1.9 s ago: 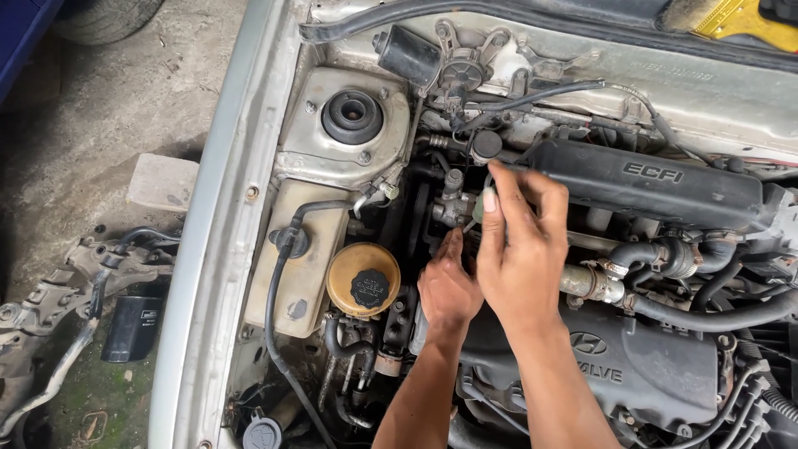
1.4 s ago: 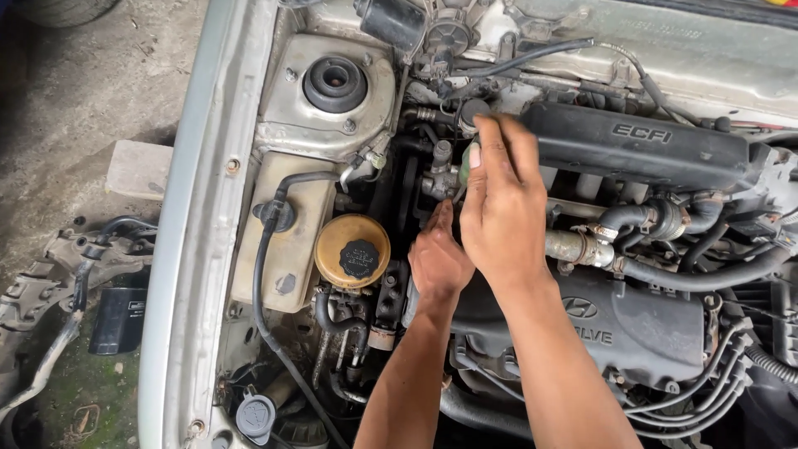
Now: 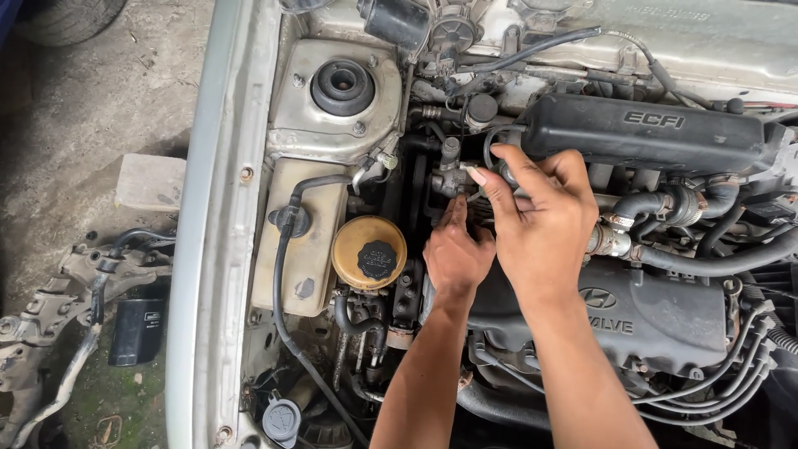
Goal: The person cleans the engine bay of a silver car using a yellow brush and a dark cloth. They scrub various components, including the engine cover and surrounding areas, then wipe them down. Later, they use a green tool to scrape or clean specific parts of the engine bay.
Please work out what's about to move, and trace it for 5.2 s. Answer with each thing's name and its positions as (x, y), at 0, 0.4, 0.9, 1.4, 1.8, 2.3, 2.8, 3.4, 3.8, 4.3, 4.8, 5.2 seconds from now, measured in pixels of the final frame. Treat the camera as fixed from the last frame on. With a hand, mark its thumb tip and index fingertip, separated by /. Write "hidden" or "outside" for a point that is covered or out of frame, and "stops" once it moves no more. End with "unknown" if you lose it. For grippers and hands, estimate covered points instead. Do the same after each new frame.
green-handled screwdriver: (504, 176) (503, 203) (464, 326) (417, 335) (410, 336) (396, 325) (393, 306) (406, 302) (390, 307) (400, 308) (390, 312) (391, 314)
left hand: (480, 234)/(461, 197) (481, 235)/(465, 200) (437, 320)/(415, 289) (414, 340)/(399, 310) (419, 338)/(404, 299) (415, 334)/(398, 283) (414, 333)/(399, 283) (417, 333)/(400, 282) (417, 331)/(400, 281) (420, 333)/(403, 281) (417, 335)/(401, 283) (414, 338)/(399, 283)
right hand: (487, 168)/(502, 145) (512, 193)/(521, 175) (498, 343)/(502, 321) (441, 348)/(441, 330) (429, 349)/(431, 329) (414, 317)/(410, 285) (385, 286)/(426, 293) (393, 281)/(448, 295) (382, 295)/(431, 282) (399, 286)/(439, 291) (391, 292)/(428, 282) (394, 298)/(429, 294)

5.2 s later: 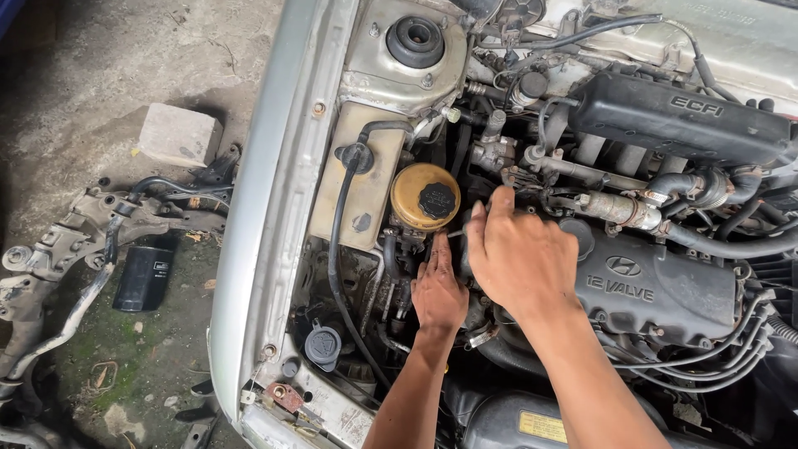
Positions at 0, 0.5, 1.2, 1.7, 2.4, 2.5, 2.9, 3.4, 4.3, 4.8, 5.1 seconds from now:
green-handled screwdriver: (464, 232) (466, 235) (466, 234) (469, 238) (580, 339) (576, 341) (562, 339) (566, 330) (546, 296) (554, 304) (556, 303)
left hand: (451, 285)/(442, 232) (450, 284)/(440, 233) (462, 280)/(443, 231) (457, 280)/(442, 232) (508, 317)/(509, 305) (507, 316)/(506, 305) (504, 313)/(503, 303) (505, 310)/(498, 301) (509, 299)/(498, 258) (520, 304)/(499, 260) (524, 307)/(501, 260)
right hand: (474, 212)/(497, 219) (481, 230)/(499, 213) (470, 220)/(499, 228) (470, 229)/(501, 231) (603, 342)/(614, 339) (593, 349)/(605, 341) (571, 351)/(589, 339) (595, 335)/(585, 326) (537, 299)/(558, 272) (567, 313)/(562, 279) (557, 313)/(567, 282)

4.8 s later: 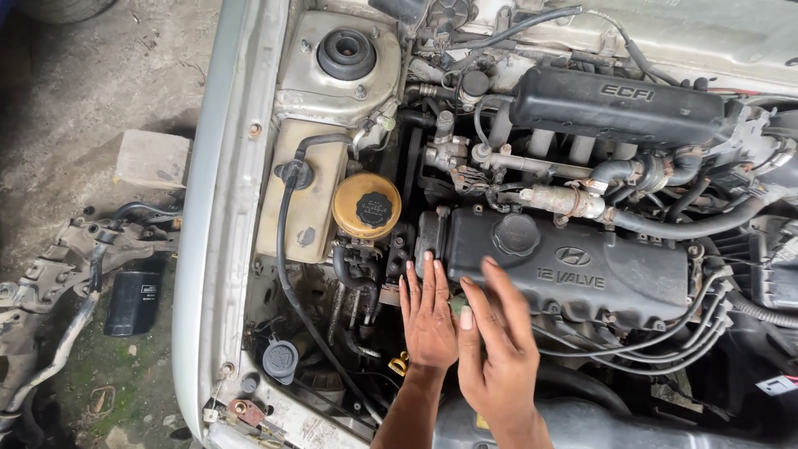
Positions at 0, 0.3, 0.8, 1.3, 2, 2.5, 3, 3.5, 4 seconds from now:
green-handled screwdriver: (459, 306) (463, 304) (467, 300) (472, 307) (454, 336) hidden hidden hidden hidden
right hand: (470, 314)/(466, 280) (465, 314)/(473, 283) (478, 299)/(473, 276) (489, 298)/(477, 267) (463, 305)/(468, 285) (459, 311)/(465, 282) (452, 323)/(456, 295) (460, 302)/(480, 316) (479, 280)/(505, 310)

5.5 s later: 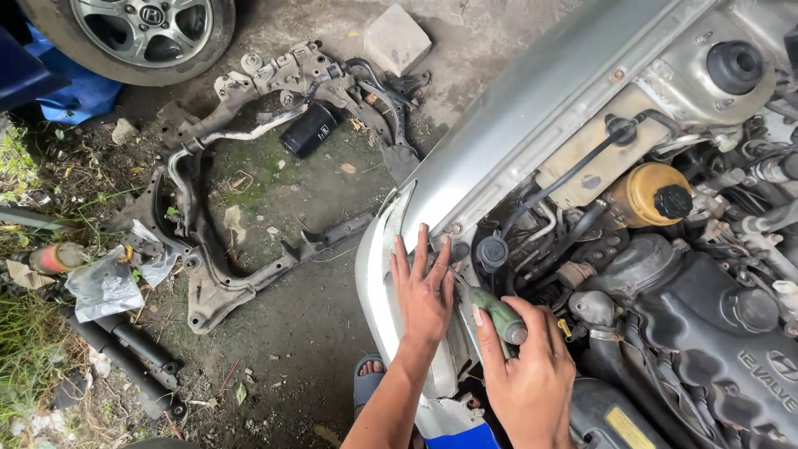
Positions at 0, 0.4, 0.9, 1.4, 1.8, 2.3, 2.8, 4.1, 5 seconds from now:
green-handled screwdriver: (490, 308) (486, 306) (459, 280) hidden hidden hidden hidden (506, 241) (461, 227)
left hand: (454, 268)/(446, 239) (450, 268)/(448, 239) (449, 266)/(445, 234) (431, 272)/(439, 239) (455, 275)/(445, 237) (455, 267)/(446, 233) (455, 267)/(446, 235) (466, 229)/(466, 197) (473, 237)/(466, 196)
right hand: (482, 317)/(506, 302) (476, 317)/(503, 302) (450, 295)/(462, 246) (417, 282)/(417, 257) (421, 280)/(414, 259) (443, 284)/(456, 253) (441, 300)/(453, 270) (512, 253)/(539, 227) (460, 233)/(462, 197)

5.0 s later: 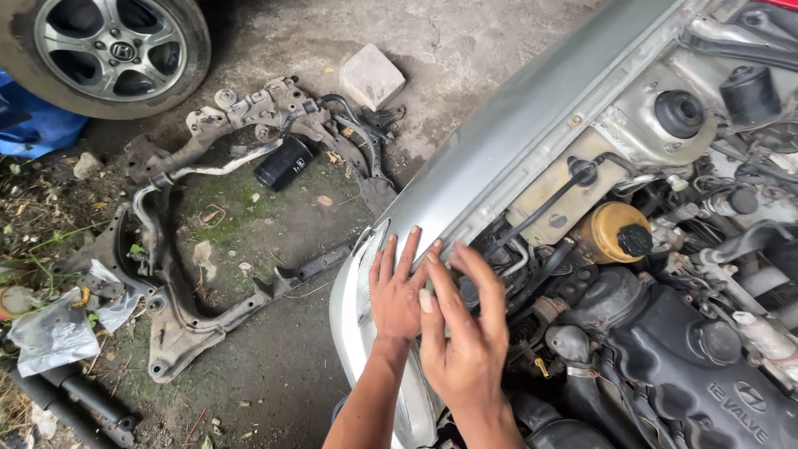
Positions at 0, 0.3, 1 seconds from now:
green-handled screwdriver: (431, 288) (442, 287) (466, 283)
right hand: (431, 295)/(432, 258) (432, 284)/(450, 257) (477, 304)/(486, 269)

